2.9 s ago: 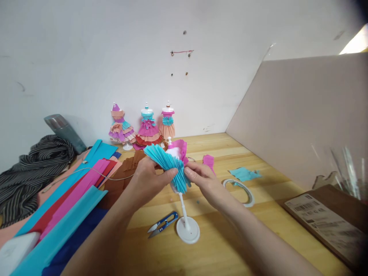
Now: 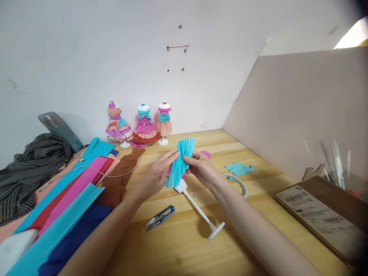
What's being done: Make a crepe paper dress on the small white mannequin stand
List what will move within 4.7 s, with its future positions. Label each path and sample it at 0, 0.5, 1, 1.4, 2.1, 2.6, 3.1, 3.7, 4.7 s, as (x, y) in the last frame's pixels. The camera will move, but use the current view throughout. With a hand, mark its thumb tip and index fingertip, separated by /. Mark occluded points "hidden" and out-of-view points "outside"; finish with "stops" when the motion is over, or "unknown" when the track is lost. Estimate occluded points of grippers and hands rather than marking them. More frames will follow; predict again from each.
pleated turquoise crepe paper: (181, 162) (175, 170) (173, 176) (169, 188) (163, 189) (159, 184) (155, 177) (156, 175) (150, 162)
white mannequin stand with pink and brown paper: (182, 186) (182, 186) (182, 186) (182, 186) (182, 186) (178, 185) (173, 171) (167, 180) (163, 181)
left hand: (171, 168)/(182, 154) (176, 166)/(173, 158) (170, 170)/(169, 172) (163, 176)/(169, 175) (162, 177)/(162, 179) (161, 172)/(165, 172) (153, 167)/(158, 160) (154, 164)/(156, 159) (155, 160)/(163, 159)
right hand: (182, 156)/(182, 159) (174, 170)/(176, 169) (171, 175)/(171, 173) (170, 182)/(167, 181) (181, 171)/(185, 176) (174, 182)/(178, 180) (171, 168)/(171, 168) (165, 176)/(164, 174) (161, 182)/(172, 181)

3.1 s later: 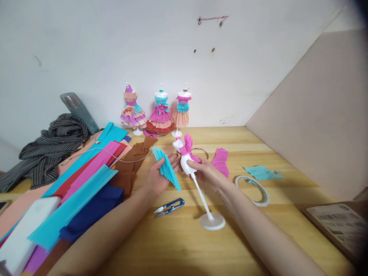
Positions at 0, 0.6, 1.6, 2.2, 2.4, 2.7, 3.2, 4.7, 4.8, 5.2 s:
pleated turquoise crepe paper: (166, 168) (168, 166) (165, 152) (166, 158) (165, 158) (161, 155) (160, 152) (170, 156) stops
white mannequin stand with pink and brown paper: (189, 165) (182, 174) (178, 174) (182, 168) (182, 168) (182, 169) (196, 169) (186, 169) stops
left hand: (166, 158)/(171, 151) (167, 155)/(169, 149) (172, 150)/(179, 150) (180, 153)/(179, 153) (182, 157)/(178, 156) (177, 152)/(176, 155) (173, 151)/(174, 155) (168, 147)/(179, 151) (174, 151)/(180, 155) (174, 153)/(175, 156)
right hand: (186, 161)/(184, 161) (179, 168)/(177, 166) (175, 174)/(186, 174) (181, 169)/(181, 160) (183, 168)/(181, 155) (183, 168)/(180, 159) (200, 157)/(187, 158) (187, 158)/(186, 163) (188, 157)/(187, 162) (186, 158)/(184, 166)

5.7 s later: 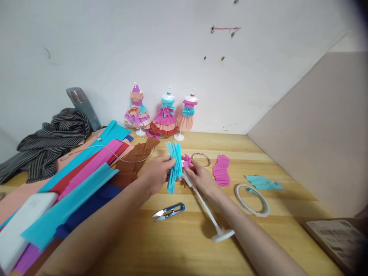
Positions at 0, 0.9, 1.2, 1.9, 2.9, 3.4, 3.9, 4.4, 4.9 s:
pleated turquoise crepe paper: (175, 165) (190, 159) (185, 166) (179, 178) (180, 179) (179, 175) (179, 175) (182, 178) (183, 178)
white mannequin stand with pink and brown paper: (189, 179) (195, 198) (195, 198) (195, 198) (195, 198) (195, 198) (195, 198) (195, 198) (195, 194)
left hand: (180, 160)/(182, 163) (185, 167)/(184, 172) (190, 167)/(189, 174) (178, 167)/(179, 168) (179, 175)/(180, 172) (178, 174)/(179, 170) (176, 174)/(179, 169) (181, 172)/(182, 171) (182, 168)/(181, 165)
right hand: (186, 167)/(185, 163) (187, 169)/(188, 172) (182, 177)/(182, 176) (184, 177)/(187, 183) (187, 178)/(188, 181) (188, 173)/(190, 178) (189, 172)/(189, 176) (192, 166)/(194, 172) (181, 173)/(185, 173)

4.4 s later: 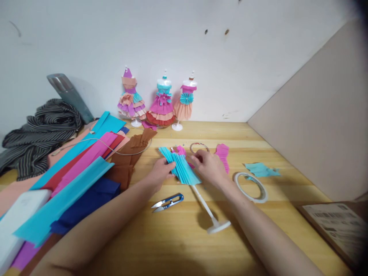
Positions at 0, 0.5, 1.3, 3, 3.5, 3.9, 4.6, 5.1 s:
pleated turquoise crepe paper: (181, 169) (181, 169) (181, 162) (179, 175) (180, 174) (184, 160) stops
white mannequin stand with pink and brown paper: (193, 187) (193, 187) (191, 147) (192, 160) (196, 157) (200, 148) (196, 147) (195, 148)
left hand: (179, 163)/(180, 162) (179, 159)/(179, 156) (174, 149)/(181, 153) (164, 154)/(183, 146) (163, 165)/(183, 146) (192, 169)/(190, 157) (173, 156)/(178, 142) (177, 156)/(184, 145)
right hand: (191, 157)/(193, 162) (179, 164)/(183, 163) (188, 165)/(182, 154) (186, 184)/(173, 167) unknown

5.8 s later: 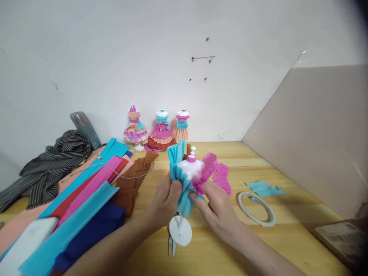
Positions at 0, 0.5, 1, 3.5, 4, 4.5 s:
white mannequin stand with pink and brown paper: (191, 173) (190, 176) (190, 175) (197, 190) (197, 194) (198, 193)
right hand: (192, 189)/(191, 197) (191, 191)/(190, 197) (193, 192)/(197, 198) (239, 174)/(225, 187) (220, 180)/(212, 181) (221, 180)/(210, 178)

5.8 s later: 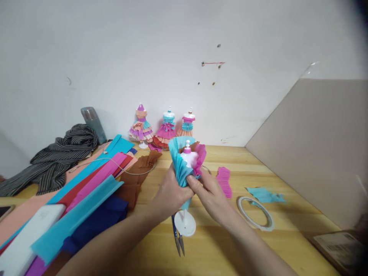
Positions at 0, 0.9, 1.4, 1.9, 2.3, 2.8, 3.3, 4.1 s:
pleated turquoise crepe paper: (181, 169) (178, 169) (179, 171) (178, 170) (176, 169) stops
white mannequin stand with pink and brown paper: (189, 166) (184, 177) (185, 176) (184, 175) (182, 175) stops
left hand: (198, 184)/(191, 166) (197, 180)/(189, 168) (202, 183)/(193, 171) (199, 178)/(191, 168) (196, 176)/(188, 168) (195, 175)/(186, 171) (189, 168)/(184, 166) (186, 167)/(186, 169)
right hand: (187, 175)/(183, 175) (191, 176)/(194, 181) (193, 174)/(193, 182) (191, 176)/(192, 180) (190, 177)/(186, 175) (188, 180)/(188, 180) (192, 172)/(194, 175) (188, 178)/(188, 180)

